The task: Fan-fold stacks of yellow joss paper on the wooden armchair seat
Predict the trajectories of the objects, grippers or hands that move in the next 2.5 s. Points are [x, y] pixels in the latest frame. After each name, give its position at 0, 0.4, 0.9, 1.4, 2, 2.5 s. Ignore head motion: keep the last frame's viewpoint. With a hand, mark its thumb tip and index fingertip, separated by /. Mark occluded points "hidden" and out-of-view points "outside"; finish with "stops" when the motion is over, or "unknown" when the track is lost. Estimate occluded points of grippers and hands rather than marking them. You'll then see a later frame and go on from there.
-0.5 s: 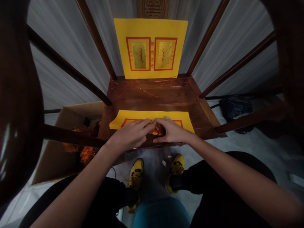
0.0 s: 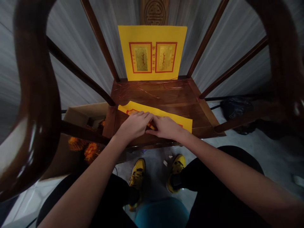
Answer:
folded stack of yellow joss paper: [153, 119] [161, 98] [155, 104] [156, 110] [163, 115] [163, 116]
left hand: [144, 123]/[150, 122] [143, 96]/[120, 76] [166, 99]/[155, 86] [159, 99]/[148, 88] [165, 117]/[166, 111] [161, 111]/[158, 106]
right hand: [146, 131]/[150, 122] [161, 105]/[156, 104] [165, 101]/[160, 92] [161, 100]/[160, 98] [165, 105]/[169, 105] [163, 110]/[166, 104]

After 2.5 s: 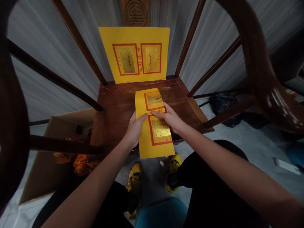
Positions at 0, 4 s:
folded stack of yellow joss paper: [153, 118] [158, 123]
left hand: [151, 114]/[147, 108] [145, 117]/[153, 112]
right hand: [152, 112]/[155, 105] [157, 111]/[161, 111]

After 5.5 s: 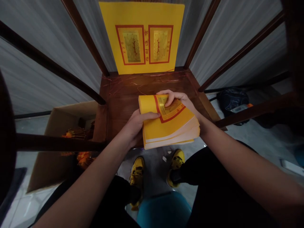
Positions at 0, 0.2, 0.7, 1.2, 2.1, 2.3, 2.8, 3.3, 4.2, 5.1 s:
folded stack of yellow joss paper: [166, 120] [164, 117] [151, 106] [148, 108] [170, 95] [171, 105] [177, 108] [176, 111] [165, 118] [165, 118]
left hand: [163, 116]/[163, 107] [160, 113]/[158, 104] [152, 107]/[145, 97] [149, 109]/[144, 101] [171, 113]/[164, 102] [163, 114]/[160, 105] [175, 118]/[168, 109] [167, 118]/[165, 117] [159, 113]/[153, 112] [155, 114]/[157, 107]
right hand: [166, 105]/[171, 108] [174, 100]/[173, 100] [158, 118]/[154, 116] [162, 106]/[163, 118] [181, 94]/[175, 89] [182, 106]/[177, 98] [179, 116]/[175, 110] [181, 115]/[182, 108] [176, 109]/[180, 97] [169, 110]/[170, 96]

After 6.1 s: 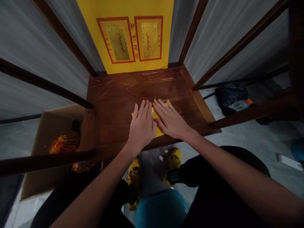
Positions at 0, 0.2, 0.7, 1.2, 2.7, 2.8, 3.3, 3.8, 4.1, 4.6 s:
folded stack of yellow joss paper: [155, 120] [155, 118] [153, 120] [152, 124] [156, 114] [153, 129] [149, 128] [147, 122] [143, 120] [147, 112]
left hand: [154, 119]/[152, 104] [153, 121]/[153, 104] [154, 121]/[153, 105] [143, 124]/[139, 112] [143, 132]/[128, 126] [140, 132]/[126, 130] [143, 128]/[136, 135] [140, 124]/[145, 120] [139, 121]/[141, 118] [127, 110]/[133, 106]
right hand: [155, 120]/[152, 103] [156, 119]/[152, 104] [156, 117]/[151, 104] [155, 115]/[153, 106] [202, 87]/[177, 92] [188, 90]/[169, 100] [151, 113]/[155, 104] [147, 113]/[154, 106] [148, 116]/[147, 108] [154, 111]/[155, 107]

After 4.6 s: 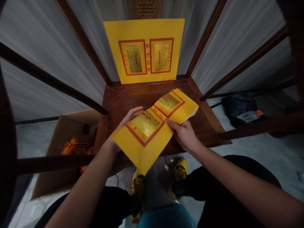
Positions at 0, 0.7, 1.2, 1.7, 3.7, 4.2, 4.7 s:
folded stack of yellow joss paper: [159, 120] [160, 116] [157, 107] [160, 121] [157, 132] stops
left hand: [142, 117]/[147, 114] [137, 121]/[134, 117] [135, 124]/[124, 124] [133, 123]/[125, 119] [149, 133]/[156, 131] [147, 133]/[154, 124] [145, 131]/[153, 126]
right hand: [166, 119]/[165, 116] [187, 107]/[188, 104] [181, 120]/[184, 111] [185, 117]/[187, 110] unknown

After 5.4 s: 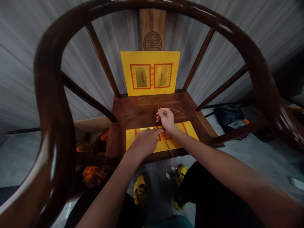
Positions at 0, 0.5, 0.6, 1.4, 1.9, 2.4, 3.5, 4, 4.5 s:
folded stack of yellow joss paper: [162, 138] [162, 139] [161, 138] [161, 137] [161, 138] [161, 139] [161, 130] [165, 126] [166, 137]
red string: [167, 143] [166, 144] [166, 145] [165, 144] [164, 143] [164, 143] [162, 125] [217, 137] [188, 159]
left hand: [155, 138]/[163, 133] [153, 145]/[164, 138] [153, 146]/[164, 137] [163, 147]/[165, 137] [168, 152]/[164, 138] [168, 151]/[164, 138] [162, 144]/[163, 135] [154, 133]/[151, 136] unknown
right hand: [158, 109]/[160, 111] [158, 110]/[159, 112] [158, 110]/[159, 112] [160, 114]/[157, 115] [161, 112]/[160, 112] [161, 129]/[163, 126] [162, 120]/[163, 121] [175, 124]/[172, 125] [177, 143]/[172, 146]

